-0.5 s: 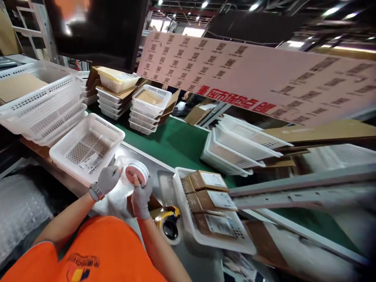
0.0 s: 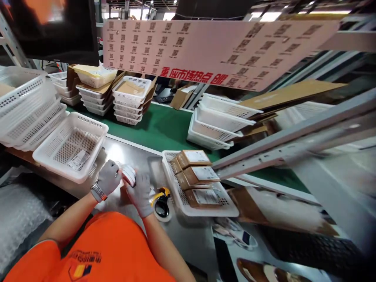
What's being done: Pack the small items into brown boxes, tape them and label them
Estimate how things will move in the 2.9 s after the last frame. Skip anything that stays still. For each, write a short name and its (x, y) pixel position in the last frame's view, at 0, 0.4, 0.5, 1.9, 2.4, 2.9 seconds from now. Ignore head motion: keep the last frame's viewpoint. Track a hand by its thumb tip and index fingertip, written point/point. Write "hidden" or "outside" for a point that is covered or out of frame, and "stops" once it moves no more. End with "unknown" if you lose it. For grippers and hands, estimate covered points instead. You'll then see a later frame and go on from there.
white round jar: (129, 175) (130, 181) (130, 180) (134, 186) (139, 188) hidden
clear bubble wrap pouch: (121, 177) (124, 187) (124, 186) (133, 183) (137, 185) (143, 180)
left hand: (119, 168)/(118, 173) (124, 169)/(124, 172) (125, 170)/(124, 170) (130, 187)/(131, 190) (135, 183)/(136, 188) (144, 179)/(144, 185)
right hand: (124, 177)/(131, 172) (132, 189)/(130, 178) (132, 189)/(131, 178) unknown

